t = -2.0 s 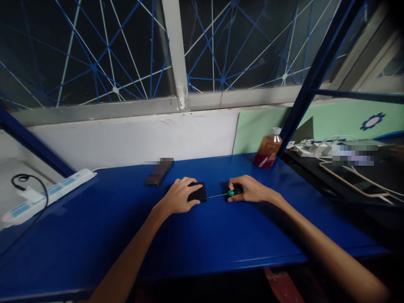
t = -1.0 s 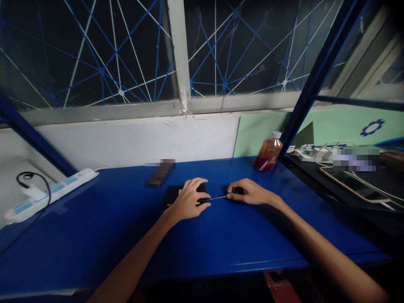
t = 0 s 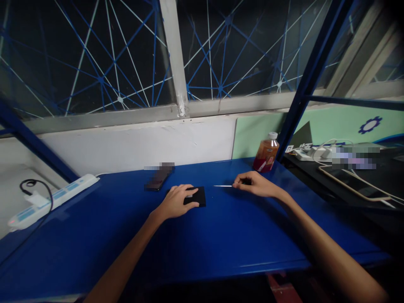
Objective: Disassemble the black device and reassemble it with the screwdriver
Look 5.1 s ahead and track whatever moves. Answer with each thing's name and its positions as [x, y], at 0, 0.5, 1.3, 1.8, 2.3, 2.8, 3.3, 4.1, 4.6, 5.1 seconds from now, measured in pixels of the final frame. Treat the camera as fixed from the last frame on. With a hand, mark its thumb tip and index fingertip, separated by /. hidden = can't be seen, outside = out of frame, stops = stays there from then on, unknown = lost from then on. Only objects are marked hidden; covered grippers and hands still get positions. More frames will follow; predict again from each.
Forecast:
green and black screwdriver: [236, 184] [237, 184] [233, 189] [228, 195] stops
black device with green circuit board: [188, 198] [187, 204] stops
left hand: [199, 204]/[199, 190] [200, 198]/[187, 190] [182, 215]/[192, 194] [203, 220]/[207, 193] unknown
right hand: [235, 185]/[237, 189] [234, 185]/[237, 190] [229, 188]/[234, 195] [223, 195]/[232, 200] [222, 194]/[230, 200] [222, 193]/[232, 201] [225, 203]/[231, 197] [226, 201]/[231, 196] [228, 201]/[232, 196] [226, 193]/[231, 195]

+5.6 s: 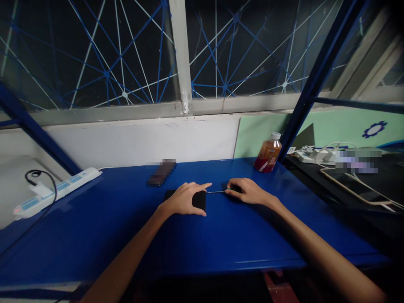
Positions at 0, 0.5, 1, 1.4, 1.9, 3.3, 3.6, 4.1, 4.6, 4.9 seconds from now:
black device with green circuit board: [187, 201] [187, 202] [186, 202] [187, 200] [185, 202] [189, 192] stops
left hand: [207, 217]/[213, 184] [207, 217]/[213, 184] [207, 217]/[213, 185] [209, 213]/[213, 184] [213, 208]/[213, 195] [200, 205]/[204, 178] stops
right hand: [227, 191]/[229, 191] [226, 193]/[228, 191] [226, 199]/[231, 194] [225, 196]/[232, 191] [226, 190]/[234, 193] [225, 193]/[239, 199] stops

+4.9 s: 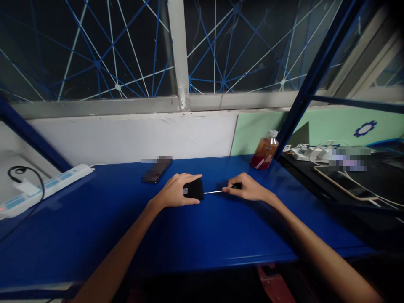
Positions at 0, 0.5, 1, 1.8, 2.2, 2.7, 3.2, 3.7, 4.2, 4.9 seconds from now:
left hand: [198, 202]/[203, 176] [198, 201]/[202, 176] [199, 204]/[204, 180] [199, 205]/[204, 181] [199, 204]/[204, 181] [199, 205]/[204, 182] [200, 202]/[203, 181] [200, 202]/[203, 182] [202, 200]/[207, 194] [202, 199]/[207, 195]
right hand: [224, 189]/[233, 196] [224, 196]/[229, 193] [223, 197]/[230, 200] [223, 203]/[227, 195] [225, 197]/[227, 197] [224, 195]/[227, 196] [224, 191]/[227, 192] [224, 200]/[226, 194] [225, 201]/[229, 193] [222, 193]/[225, 193]

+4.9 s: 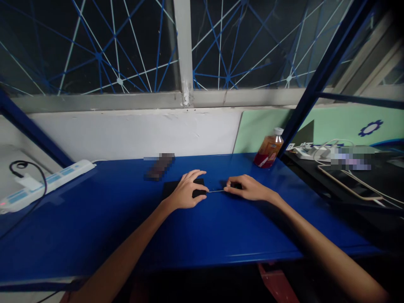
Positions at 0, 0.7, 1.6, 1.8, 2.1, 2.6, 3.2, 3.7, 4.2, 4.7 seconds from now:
green and black screwdriver: [229, 189] [229, 188] [234, 185] [239, 178] [239, 179] [240, 176] [236, 176] [233, 179] stops
black device with green circuit board: [185, 189] [185, 190] [184, 190] [184, 191] [187, 189] [190, 187] [199, 185] [200, 184] [198, 187] [197, 189]
left hand: [205, 196]/[210, 193] [205, 199]/[209, 193] [209, 188]/[210, 188] [210, 188]/[212, 178] [195, 201]/[202, 179] [196, 198]/[201, 181] [203, 193]/[208, 181] [196, 195]/[197, 180] [198, 198]/[195, 182] [200, 203]/[194, 184]
right hand: [226, 190]/[229, 190] [226, 192]/[230, 191] [230, 190]/[236, 188] [234, 183]/[242, 183] [234, 183]/[241, 183] [237, 178]/[243, 179] [236, 180]/[239, 178] [224, 181]/[228, 165] [208, 199]/[205, 181] [209, 203]/[205, 184]

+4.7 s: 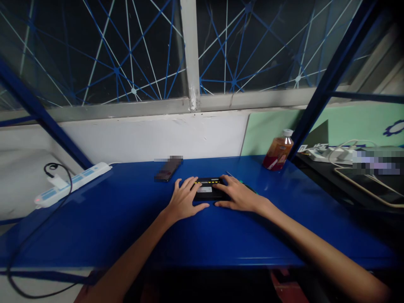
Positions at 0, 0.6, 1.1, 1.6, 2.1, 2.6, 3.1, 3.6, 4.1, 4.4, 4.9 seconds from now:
black device with green circuit board: [205, 191] [205, 197] [205, 200] [205, 198] [206, 201] [204, 198] [204, 191] [206, 202] stops
left hand: [208, 204]/[202, 186] [208, 212]/[200, 190] [206, 214]/[200, 192] [202, 213]/[199, 189] [202, 217]/[198, 191] [193, 205]/[193, 195] [191, 191]/[190, 185] [191, 192]/[192, 194] [192, 192]/[193, 193] stops
right hand: [217, 205]/[212, 186] [219, 205]/[215, 189] [220, 217]/[217, 190] [219, 211]/[216, 188] [221, 216]/[216, 191] [218, 203]/[217, 197] [219, 192]/[217, 184] [220, 192]/[218, 193] [219, 190]/[219, 190] [219, 186]/[220, 185] [244, 189]/[253, 190]

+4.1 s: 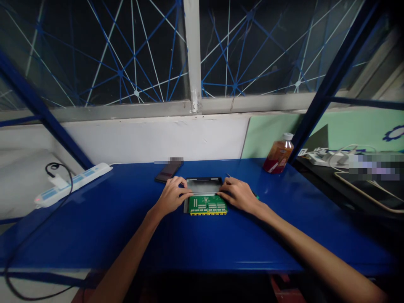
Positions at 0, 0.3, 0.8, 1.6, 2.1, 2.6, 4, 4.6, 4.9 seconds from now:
green and black screwdriver: [254, 194] [249, 191] [241, 186] [227, 167] [222, 174] stops
left hand: [192, 194]/[193, 195] [192, 192]/[193, 192] [192, 192]/[193, 193] [222, 189]/[225, 185] [222, 190]/[224, 190] stops
right hand: [219, 193]/[220, 193] [219, 189]/[221, 187] [245, 192]/[254, 194] [223, 164]/[228, 166] [217, 170]/[226, 173] [217, 172]/[226, 175] [216, 183]/[215, 172] [217, 185]/[213, 177] [216, 183]/[211, 173]

